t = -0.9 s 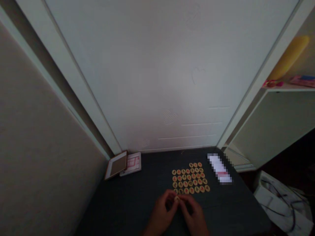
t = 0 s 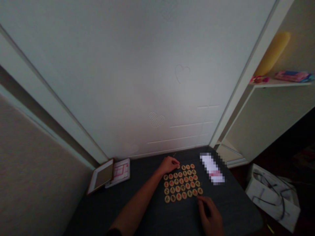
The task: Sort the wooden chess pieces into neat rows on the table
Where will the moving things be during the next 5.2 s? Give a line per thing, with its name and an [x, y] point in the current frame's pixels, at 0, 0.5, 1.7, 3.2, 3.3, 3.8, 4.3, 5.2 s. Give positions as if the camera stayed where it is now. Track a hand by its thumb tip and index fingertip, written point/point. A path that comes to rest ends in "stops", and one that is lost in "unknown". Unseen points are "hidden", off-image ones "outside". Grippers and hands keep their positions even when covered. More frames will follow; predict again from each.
left hand: [179, 167]/[180, 166] [178, 166]/[179, 167] [182, 167]/[181, 167] [157, 180]/[159, 180] [151, 191]/[152, 190] [165, 213]/[165, 200] [166, 213]/[171, 203] [169, 214]/[174, 202]
right hand: [200, 203]/[197, 201] [200, 203]/[198, 201] [200, 204]/[198, 200] [199, 205]/[198, 200] [198, 207]/[197, 201] [187, 180]/[185, 175] [181, 173]/[181, 166] [184, 208]/[177, 201]

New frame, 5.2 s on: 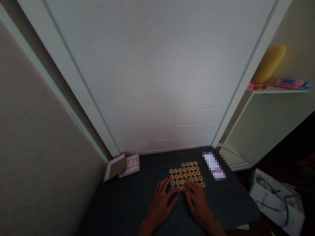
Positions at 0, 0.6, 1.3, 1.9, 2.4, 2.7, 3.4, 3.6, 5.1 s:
left hand: [175, 199]/[179, 190] [173, 198]/[179, 189] [173, 199]/[178, 192] [171, 194]/[175, 189] [171, 194]/[175, 189] [171, 194]/[175, 189] [171, 193]/[174, 189] [171, 193]/[175, 189] [158, 194]/[160, 194]
right hand: [188, 195]/[182, 189] [191, 193]/[187, 190] [190, 193]/[186, 190] [195, 190]/[191, 188] [199, 193]/[195, 188] [200, 192]/[196, 188] [203, 190]/[200, 187] [203, 190]/[200, 186] [192, 203]/[191, 207]

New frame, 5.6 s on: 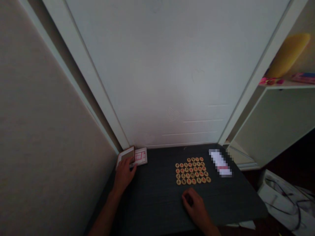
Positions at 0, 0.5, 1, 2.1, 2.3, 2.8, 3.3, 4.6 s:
white box tray with folded red-lined sheet: [139, 156] [140, 155] [140, 156] [172, 196] [172, 197] [175, 201] [174, 201] [178, 209]
left hand: [137, 164]/[136, 159] [140, 165]/[141, 158] [146, 164]/[149, 161] [167, 205]/[167, 195] [162, 190]/[159, 178] [172, 197]/[172, 190] [170, 193]/[170, 189] [173, 194]/[173, 193]
right hand: [184, 198]/[183, 199] [184, 197]/[183, 199] [184, 196]/[183, 199] [184, 195]/[183, 187] [186, 197]/[185, 188] [181, 200]/[181, 188] [181, 200]/[180, 190] [183, 194]/[180, 195]

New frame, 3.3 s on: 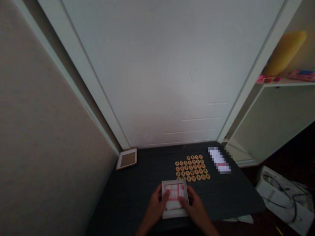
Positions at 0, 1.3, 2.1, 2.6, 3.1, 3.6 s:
white box tray with folded red-lined sheet: [175, 198] [178, 206] [178, 205] [177, 203] [173, 204] [175, 206]
left hand: [170, 191]/[171, 186] [174, 191]/[173, 190] [173, 190]/[174, 190] [171, 190]/[171, 189] [166, 201]/[164, 189] [167, 201]/[167, 190]
right hand: [181, 197]/[180, 187] [183, 191]/[180, 192] [185, 189]/[181, 192] [184, 190]/[182, 192] [186, 200]/[184, 192] [186, 208]/[178, 199]

